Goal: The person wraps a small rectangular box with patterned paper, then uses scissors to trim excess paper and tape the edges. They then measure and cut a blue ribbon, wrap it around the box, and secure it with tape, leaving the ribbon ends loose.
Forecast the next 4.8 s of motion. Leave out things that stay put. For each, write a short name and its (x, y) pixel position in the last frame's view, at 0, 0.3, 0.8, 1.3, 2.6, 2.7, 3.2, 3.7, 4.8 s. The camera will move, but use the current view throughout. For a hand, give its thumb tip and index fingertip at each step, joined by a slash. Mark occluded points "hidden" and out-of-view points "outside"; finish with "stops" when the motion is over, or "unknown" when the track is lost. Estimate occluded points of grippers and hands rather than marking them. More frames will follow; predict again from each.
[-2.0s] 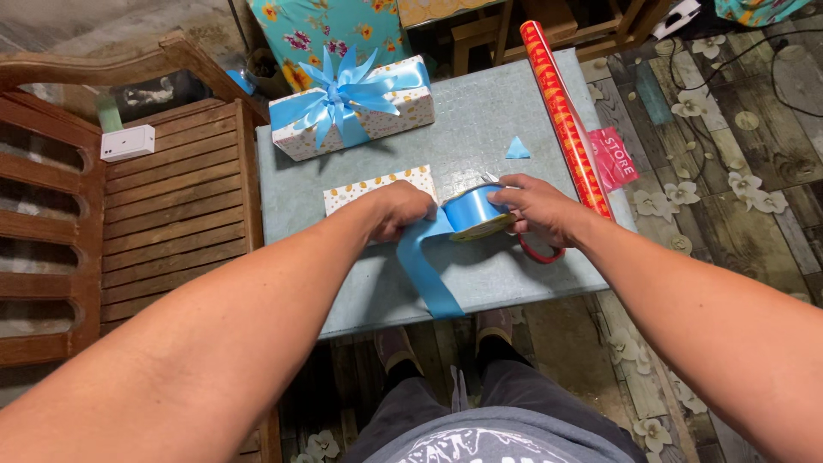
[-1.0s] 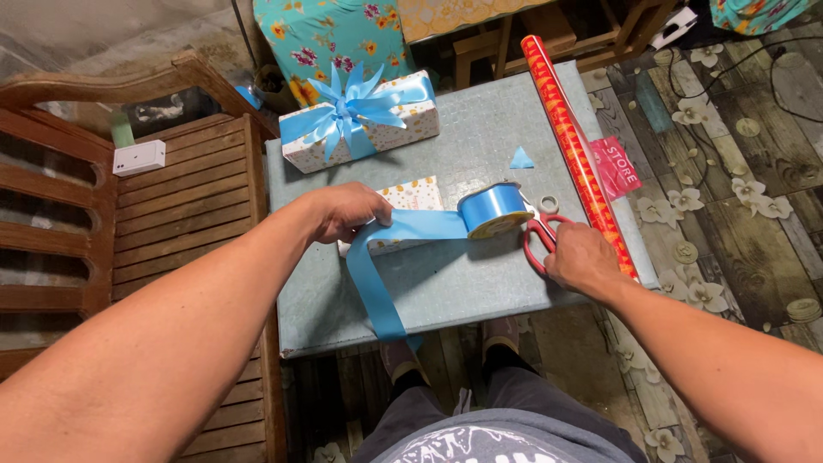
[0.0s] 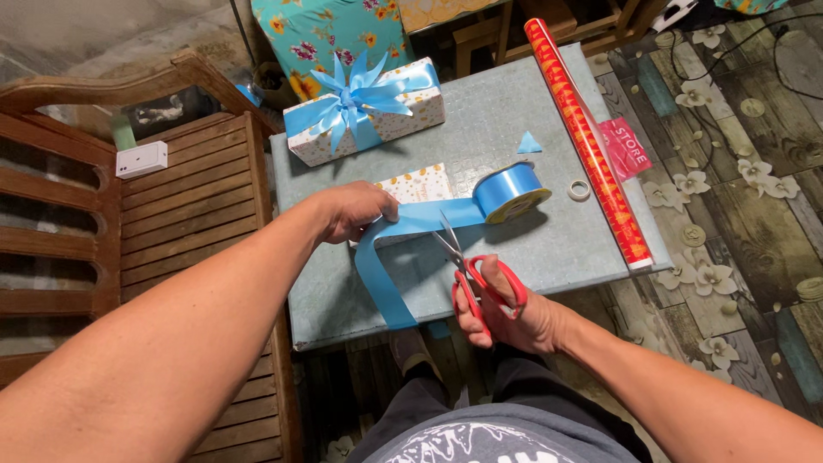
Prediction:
red-handled scissors: (472, 273) (461, 259) (460, 260) (457, 246) (450, 242) (449, 242) (447, 245) (454, 249) (553, 185)
cut strip of blue ribbon: hidden hidden hidden hidden hidden hidden hidden (370, 268) (273, 179)
left hand: (397, 215)/(403, 216) (394, 215)/(401, 216) (393, 214)/(394, 215) (419, 211)/(413, 220) (421, 214)/(413, 218) (420, 214)/(413, 218) (420, 218)/(414, 221) (404, 199)/(397, 204) outside
right hand: (496, 255)/(466, 309) (478, 235)/(454, 289) (458, 240)/(464, 289) (463, 218)/(457, 280) (456, 210)/(453, 271) (454, 213)/(450, 274) (451, 213)/(450, 274) (436, 239)/(454, 276) (568, 203)/(572, 191)

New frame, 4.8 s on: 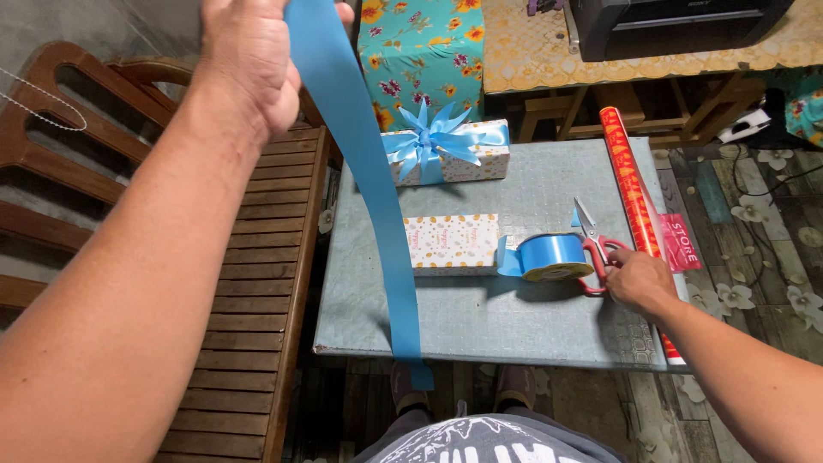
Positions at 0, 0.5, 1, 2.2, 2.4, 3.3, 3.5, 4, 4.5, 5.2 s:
red-handled scissors: (595, 247) (579, 245) stops
cut strip of blue ribbon: (375, 180) (399, 190) (280, 160) (418, 199) (418, 194) (415, 193) (408, 201) (429, 199) (465, 199) (470, 185)
right hand: (608, 267)/(612, 257) (450, 165)/(451, 136) (469, 222)/(464, 224) (518, 224)/(534, 225) (510, 213)/(518, 224) (513, 232)/(517, 245) (552, 201)/(571, 211) (569, 176)/(591, 164) (489, 241)/(521, 207) (591, 204)/(596, 193)

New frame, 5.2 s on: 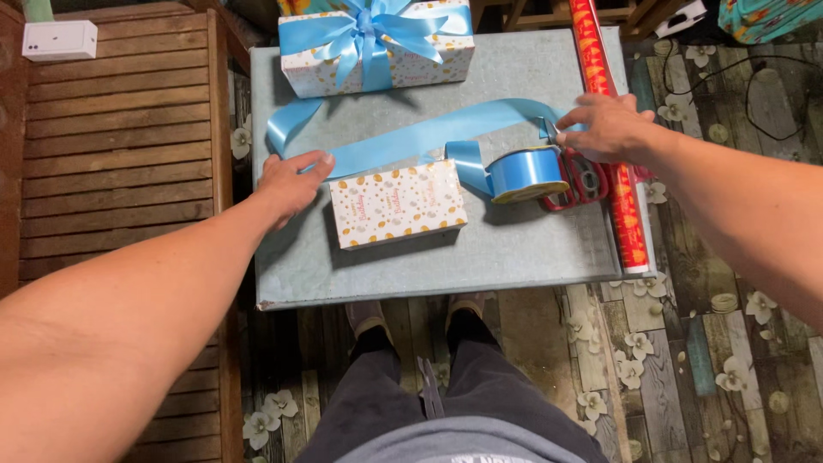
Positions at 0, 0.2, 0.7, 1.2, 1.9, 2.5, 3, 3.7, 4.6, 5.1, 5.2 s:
spool of blue ribbon: (526, 175) (526, 175) (526, 175) (526, 175) (520, 181) (512, 109) (460, 112) (352, 95) (318, 85) (333, 91) (343, 92)
cut strip of blue ribbon: (437, 132) (441, 132) (439, 130) (433, 149) (453, 190) stops
left hand: (330, 161)/(315, 155) (317, 151)/(288, 155) (282, 146)/(281, 158) (296, 162)/(283, 165) (435, 143)/(426, 126) (495, 74)/(499, 73) (469, 91)/(482, 103) (305, 38)/(348, 61) (282, 42)/(325, 52) (320, 62)/(339, 68) (336, 75)/(351, 71)
right hand: (559, 141)/(562, 126) (564, 135)/(568, 127) (611, 110)/(617, 104) (556, 145)/(572, 101) (540, 213)/(549, 170) (543, 112)/(522, 89) (493, 134)/(458, 150) (465, 254)/(463, 267) (409, 269)/(419, 282) (418, 260)/(438, 272) (427, 253)/(458, 240)

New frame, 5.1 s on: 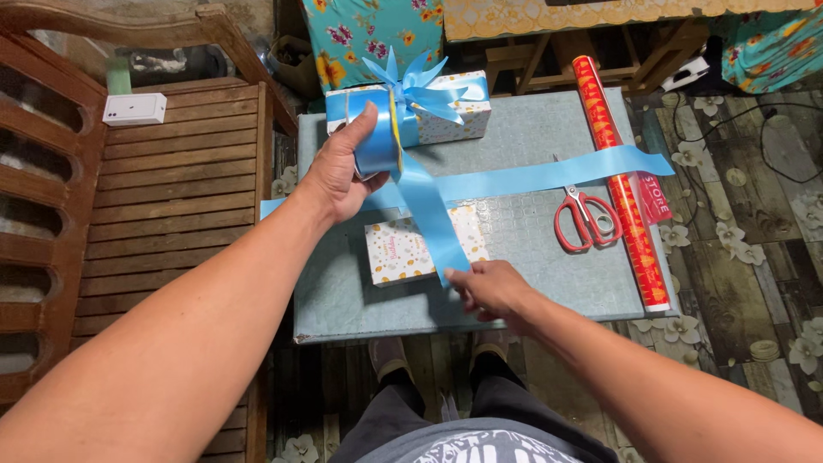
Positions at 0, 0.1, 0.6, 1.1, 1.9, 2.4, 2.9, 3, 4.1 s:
spool of blue ribbon: (375, 131) (384, 132) (459, 158) (493, 215) (532, 207) (561, 201) (585, 207) (586, 207) (546, 222)
left hand: (370, 108)/(381, 114) (382, 116)/(391, 115) (459, 176)/(448, 136) (440, 243)/(434, 205) (460, 267)/(423, 288) (418, 253)/(412, 245) (430, 251)/(409, 247) (430, 252)/(409, 247) (399, 256)/(394, 253)
right hand: (446, 277)/(464, 289) (455, 269)/(481, 259) (472, 166)/(450, 116) (516, 202)/(491, 193) (542, 196)/(527, 193) (564, 193)/(558, 200) (590, 196)/(573, 194) (589, 198)/(573, 197) (550, 211)/(544, 207)

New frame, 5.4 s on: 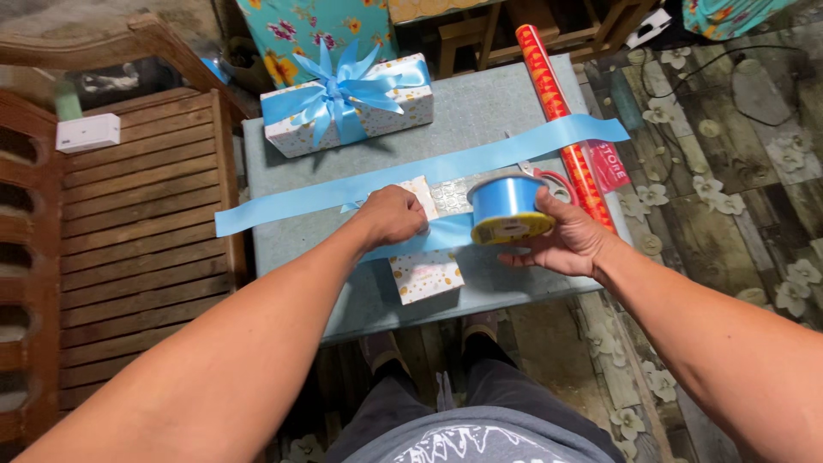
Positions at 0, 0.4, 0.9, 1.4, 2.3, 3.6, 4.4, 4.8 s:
spool of blue ribbon: (509, 210) (467, 232) (465, 231) (469, 219) (472, 220) (469, 224) (452, 227) (456, 233)
left hand: (422, 228)/(418, 227) (391, 235)/(384, 234) (366, 239)/(359, 239) (326, 246)/(318, 246) (314, 255)/(307, 253) (416, 238)/(412, 219) (374, 247)/(364, 249) (366, 245)/(359, 243)
right hand: (547, 190)/(498, 201) (472, 219)/(475, 208) (480, 260)/(472, 205) (485, 245)/(483, 196) (485, 253)/(490, 200) (483, 256)/(480, 209) (466, 263)/(466, 211) (469, 259)/(470, 214)

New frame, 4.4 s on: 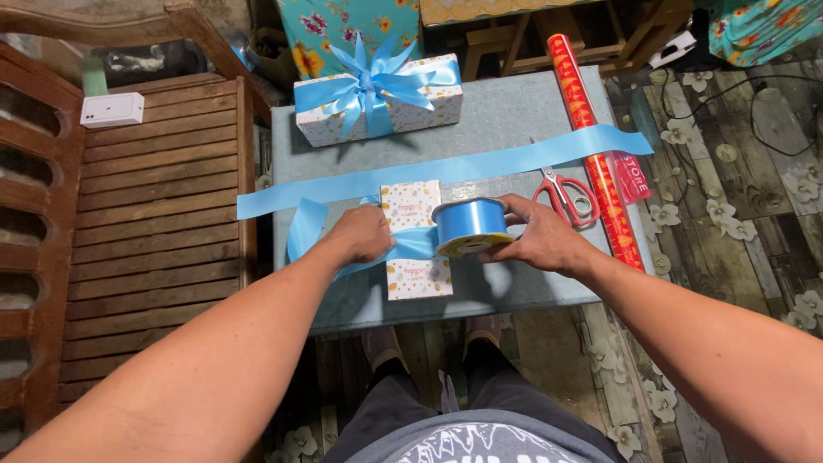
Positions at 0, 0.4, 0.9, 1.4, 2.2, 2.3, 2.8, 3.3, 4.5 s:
spool of blue ribbon: (471, 226) (474, 233) (474, 230) (470, 232) (472, 235) (469, 234) (476, 234) (472, 233) (488, 234)
left hand: (390, 242)/(380, 244) (383, 240)/(376, 238) (371, 249)/(369, 243) (366, 251)/(368, 245) (422, 239)/(412, 235) (411, 238)/(402, 235) (384, 240)/(372, 241) (362, 241)/(363, 234) (438, 235)/(428, 225)
right hand: (484, 262)/(485, 212) (487, 259)/(489, 215) (492, 257)/(490, 209) (489, 256)/(481, 210) (490, 258)/(480, 211) (490, 258)/(481, 211) (486, 257)/(482, 210) (487, 258)/(488, 210) (513, 264)/(515, 216)

